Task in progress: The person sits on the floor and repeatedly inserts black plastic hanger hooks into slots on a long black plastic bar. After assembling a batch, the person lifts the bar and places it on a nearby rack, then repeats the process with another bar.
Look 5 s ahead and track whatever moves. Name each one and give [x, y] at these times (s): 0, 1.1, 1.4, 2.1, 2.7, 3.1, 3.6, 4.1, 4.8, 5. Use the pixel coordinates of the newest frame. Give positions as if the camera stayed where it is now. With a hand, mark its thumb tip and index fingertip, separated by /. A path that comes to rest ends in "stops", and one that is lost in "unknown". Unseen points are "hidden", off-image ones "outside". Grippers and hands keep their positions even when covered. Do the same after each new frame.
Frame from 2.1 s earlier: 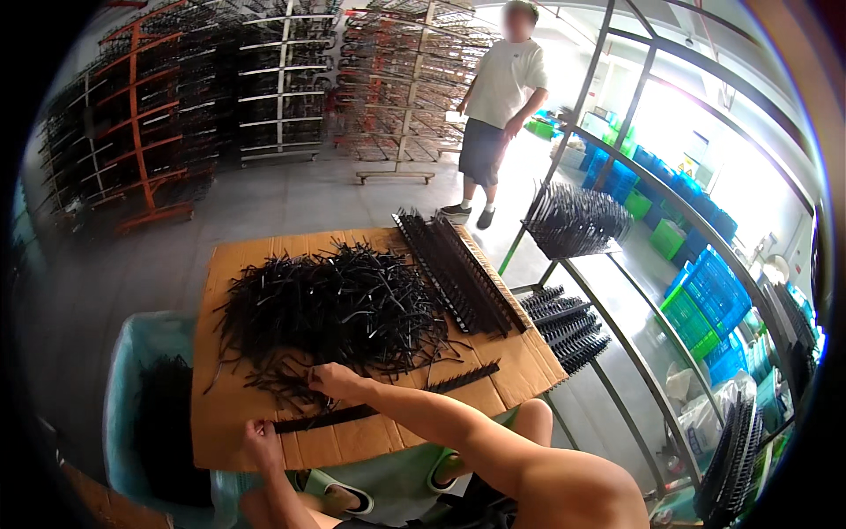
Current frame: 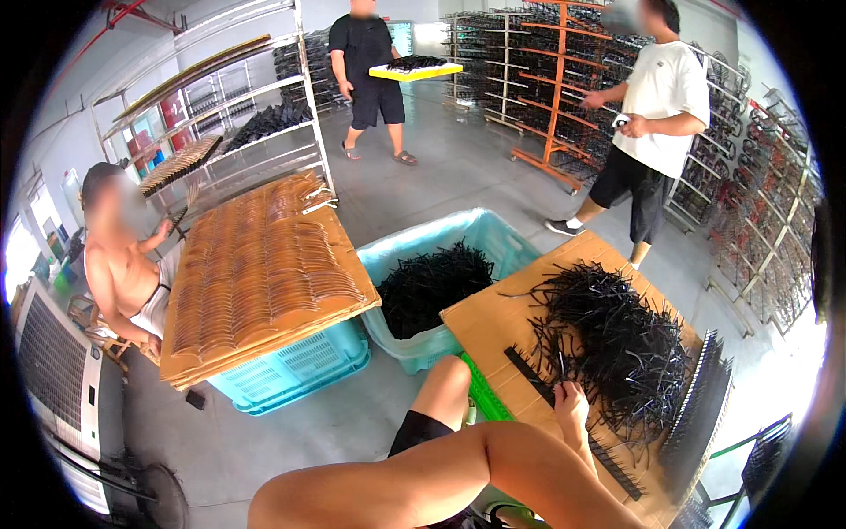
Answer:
white foam tray with yellow sides: [415, 70] [415, 70] [415, 70] [415, 70] [415, 70] [415, 70] [622, 76] [620, 79] [624, 95] [617, 149]
small stack of black eyeglass frames: hidden hidden hidden hidden [542, 86] [542, 86] [541, 109] [536, 111] [528, 107] [512, 145]
thin black plastic hook strip: [562, 366] [587, 396] [543, 402] hidden hidden hidden hidden hidden hidden hidden
right hand: [559, 387]/[563, 384] [580, 403]/[587, 409] [581, 404]/[589, 396] [578, 249]/[581, 257] [677, 206]/[655, 249] [647, 176]/[632, 212] [642, 201]/[633, 211] [640, 202]/[633, 207] [671, 219]/[661, 210] [689, 221]/[672, 210]

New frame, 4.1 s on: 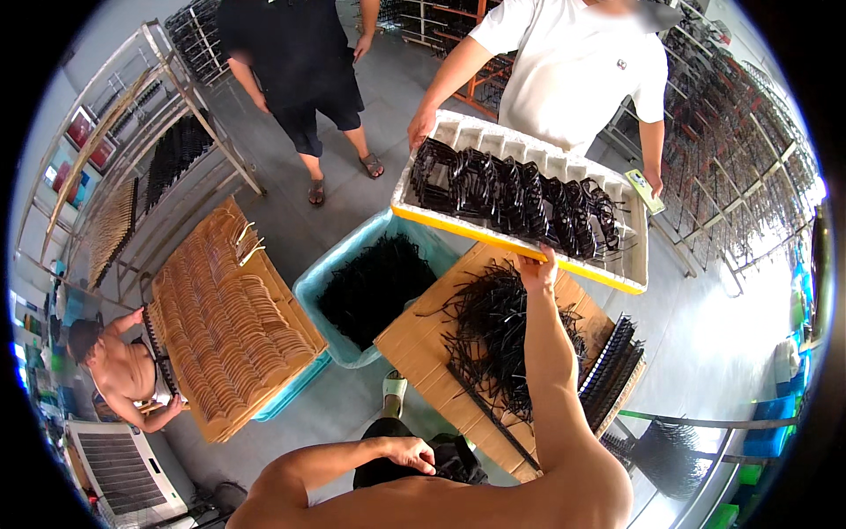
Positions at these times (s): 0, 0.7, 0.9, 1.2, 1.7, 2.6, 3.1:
white foam tray with yellow sides: [521, 200] [520, 224] [505, 255] [463, 290] [459, 298] [501, 321] [504, 317]
small stack of black eyeglass frames: [428, 172] [403, 244] [387, 304] [362, 356] [371, 357] [370, 363] [371, 355]
left hand: [432, 475]/[429, 469] [362, 249]/[357, 254] [364, 275]/[378, 278] [340, 329]/[349, 323] [352, 338]/[353, 320] [353, 345]/[359, 337] [354, 334]/[364, 332]
right hand: [544, 246]/[540, 242] [560, 297]/[558, 275] [567, 324]/[561, 295] [561, 333]/[547, 311] [583, 336]/[569, 319] [559, 386]/[548, 352] [559, 383]/[546, 349]

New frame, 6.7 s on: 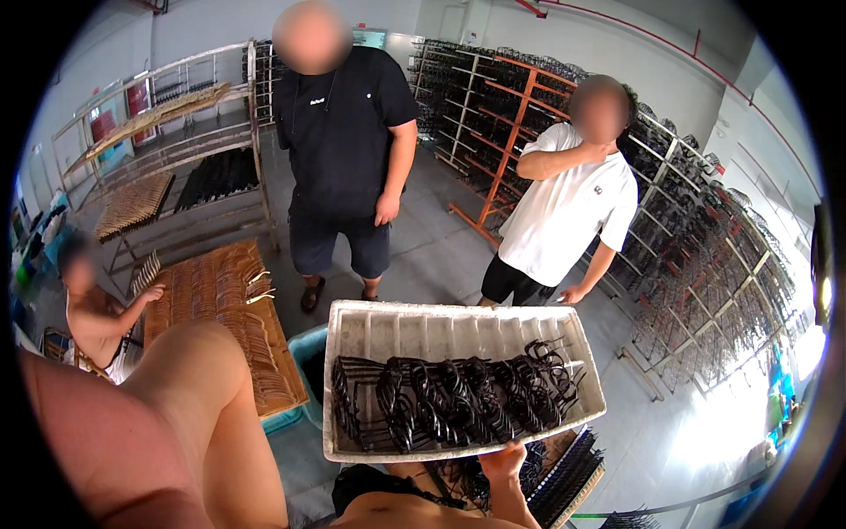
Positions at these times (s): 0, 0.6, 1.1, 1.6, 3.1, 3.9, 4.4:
small stack of black eyeglass frames: [346, 402] [347, 400] [346, 399] [346, 404] [366, 359] [377, 353] [364, 372]
right hand: [511, 442]/[502, 418] [510, 442]/[498, 416] [510, 445]/[503, 418] [509, 448]/[496, 423] [508, 456]/[507, 435] stops

